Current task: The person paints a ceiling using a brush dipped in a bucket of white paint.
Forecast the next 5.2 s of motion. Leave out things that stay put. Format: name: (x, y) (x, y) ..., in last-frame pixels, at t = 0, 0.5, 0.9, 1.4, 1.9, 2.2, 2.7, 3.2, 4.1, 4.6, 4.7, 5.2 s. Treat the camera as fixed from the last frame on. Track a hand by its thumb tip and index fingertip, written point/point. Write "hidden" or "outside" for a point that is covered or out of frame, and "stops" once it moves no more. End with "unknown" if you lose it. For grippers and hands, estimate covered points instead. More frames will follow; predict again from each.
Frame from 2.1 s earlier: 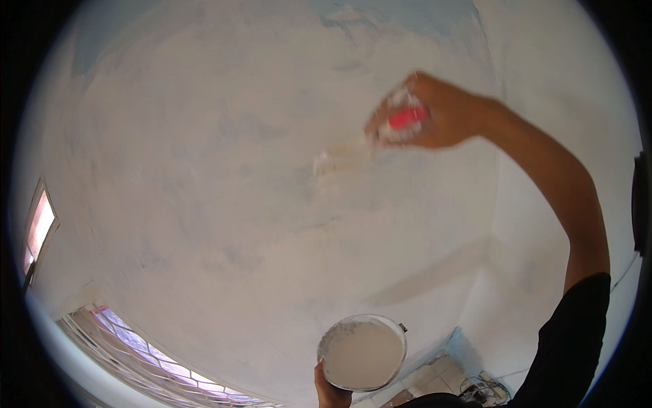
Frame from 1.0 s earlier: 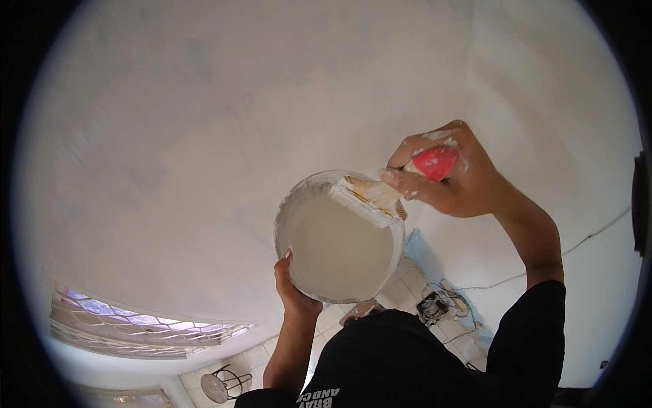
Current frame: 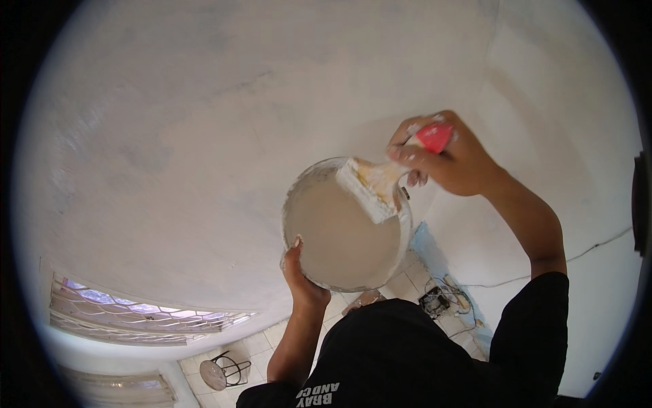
wide paintbrush with red-tipped handle: (387, 175) (411, 160) (423, 141) outside hidden hidden hidden hidden hidden hidden hidden hidden
left hand: (297, 245)/(309, 228) (288, 246)/(302, 228) (292, 247)/(309, 228) (295, 248)/(315, 232) (291, 247)/(312, 231) (298, 245)/(318, 228) (305, 240)/(323, 225) (304, 251)/(322, 233) stops
right hand: (397, 155)/(401, 164) (424, 130)/(426, 140) (441, 115)/(442, 122) unknown

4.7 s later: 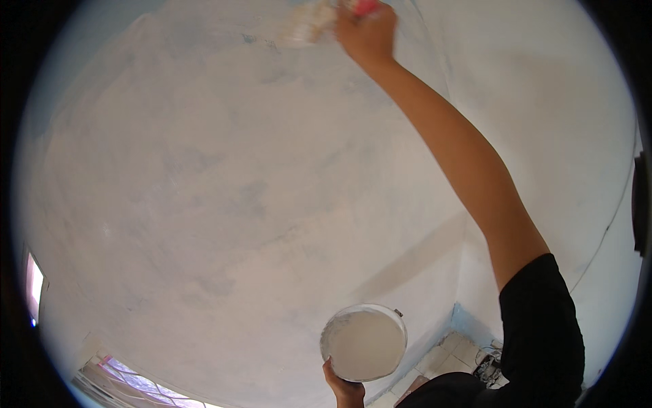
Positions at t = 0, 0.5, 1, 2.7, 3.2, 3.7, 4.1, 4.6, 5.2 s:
wide paintbrush with red-tipped handle: (326, 17) (301, 31) (368, 57) (182, 116) (446, 91) (266, 196) (404, 135) (364, 209) (462, 174)
left hand: (328, 359)/(342, 345) (329, 360)/(341, 345) (326, 355)/(340, 342) (329, 361)/(340, 347) (328, 360)/(341, 348) (328, 359)/(341, 345) (328, 358)/(340, 343) (326, 364)/(340, 349) (324, 374)/(334, 358)
right hand: (344, 8)/(355, 18) outside (378, 46)/(383, 57) (168, 144)/(160, 159) (448, 81)/(447, 84) (259, 233)/(241, 210) (421, 128)/(418, 126) (361, 234)/(358, 224) (460, 181)/(461, 176)

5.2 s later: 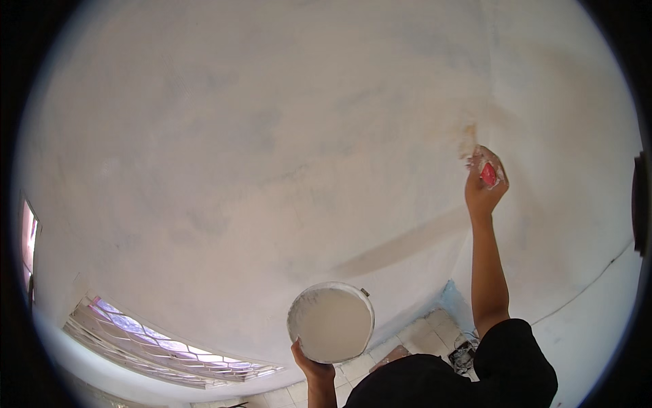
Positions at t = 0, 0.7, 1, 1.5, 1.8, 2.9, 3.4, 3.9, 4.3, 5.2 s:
small bucket of white paint: (331, 322) (348, 319) (346, 317) (349, 318) (348, 315) (333, 324) (318, 329) (314, 334) (313, 337) (308, 344)
wide paintbrush with red-tipped handle: (474, 150) (368, 290) (379, 289) (382, 288) (382, 275) (373, 282) (353, 285) (324, 270) (306, 216) (212, 252)
left hand: (295, 342)/(308, 326) (311, 341)/(326, 327) (329, 340)/(319, 334) (340, 343)/(327, 337) (321, 338)/(328, 329) (301, 351)/(312, 336) (289, 356)/(297, 343) (286, 360)/(295, 346) (282, 362)/(292, 347) (284, 366)/(285, 351)
right hand: (471, 157)/(473, 151) (374, 285)/(376, 284) (383, 285)/(387, 283) (392, 276)/(392, 280) (400, 261)/(398, 266) (387, 262)/(386, 268) (366, 264)/(365, 271) (345, 256)/(341, 259) (335, 228)/(337, 218) (235, 289)/(227, 263)

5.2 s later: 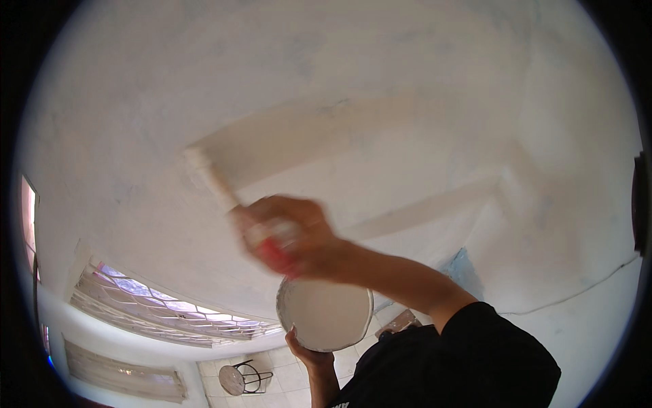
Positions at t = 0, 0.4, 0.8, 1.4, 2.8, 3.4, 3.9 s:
small bucket of white paint: (325, 308) (327, 302) (328, 303) (332, 304) (343, 293) (342, 295) (336, 302)
wide paintbrush with red-tipped handle: (230, 202) (441, 122) (288, 191) (313, 197) (370, 275) (377, 272) (364, 278)
left hand: (297, 333)/(299, 315) (299, 325)/(303, 314) (311, 326)/(294, 318) (306, 324)/(302, 312) (305, 314)/(318, 301) (308, 317)/(318, 304) (301, 326)/(313, 312)
right hand: (255, 246)/(248, 216) (423, 149)/(431, 132) (306, 228)/(306, 210) (319, 240)/(310, 224) (377, 267)/(381, 267) (381, 260)/(384, 265) (375, 262)/(378, 268)

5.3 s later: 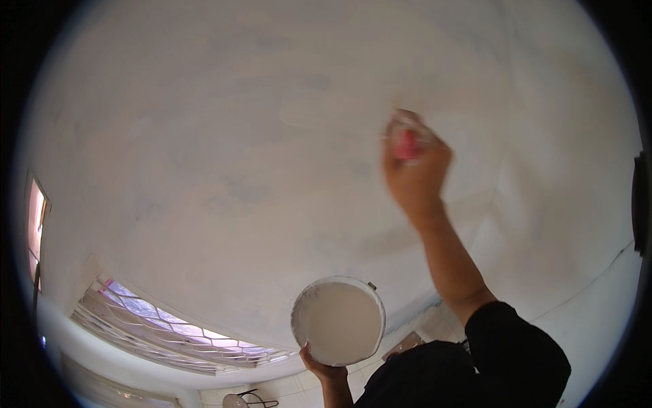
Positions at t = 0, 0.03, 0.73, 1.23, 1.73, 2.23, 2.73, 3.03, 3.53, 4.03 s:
small bucket of white paint: (338, 320) (338, 320) (347, 318) (339, 318) (342, 322) (330, 330) (340, 323) (331, 329) (333, 326) (328, 329)
wide paintbrush with red-tipped handle: (400, 117) (375, 114) (502, 104) (179, 132) (535, 102) (96, 201) (473, 161) (255, 256) (470, 195) (338, 313)
left hand: (306, 347)/(317, 330) (305, 347)/(316, 330) (318, 348)/(322, 333) (308, 346)/(311, 328) (341, 349)/(312, 341) (331, 349)/(297, 339) (302, 344)/(315, 329) (312, 346)/(299, 333) (332, 348)/(306, 341) (324, 350)/(299, 336)
right hand: (391, 131)/(395, 120) (364, 134)/(368, 121) (501, 98)/(500, 101) (197, 174)/(199, 166) (533, 100)/(533, 99) (117, 238)/(125, 239) (475, 163)/(479, 157) (258, 299)/(246, 283) (465, 203)/(466, 197) (348, 321)/(344, 308)

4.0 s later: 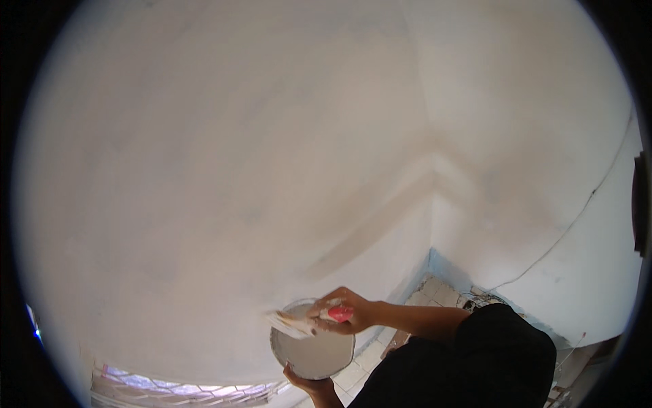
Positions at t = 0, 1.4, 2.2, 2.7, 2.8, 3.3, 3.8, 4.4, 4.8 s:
small bucket of white paint: (313, 342) (319, 331) (316, 332) (335, 300) (334, 300) (326, 310) (328, 309) (325, 311) (325, 316)
wide paintbrush with red-tipped handle: (306, 322) (355, 312) (355, 312) (380, 263) (390, 254) (442, 87) (443, 138) (420, 99) (423, 224)
left hand: (318, 361)/(290, 357) (288, 352)/(300, 334) (282, 351)/(295, 333) (292, 314)/(310, 299) (292, 312)/(311, 297) (286, 326)/(302, 310) (289, 323)/(305, 308) (285, 327)/(303, 311) (289, 331)/(303, 317)
right hand: (318, 326)/(309, 316) (362, 300)/(362, 305) (370, 299)/(367, 302) (416, 247)/(402, 252) (425, 236)/(413, 241) (451, 83)/(443, 82) (456, 129)/(454, 134) (432, 98)/(425, 97) (434, 216)/(431, 220)

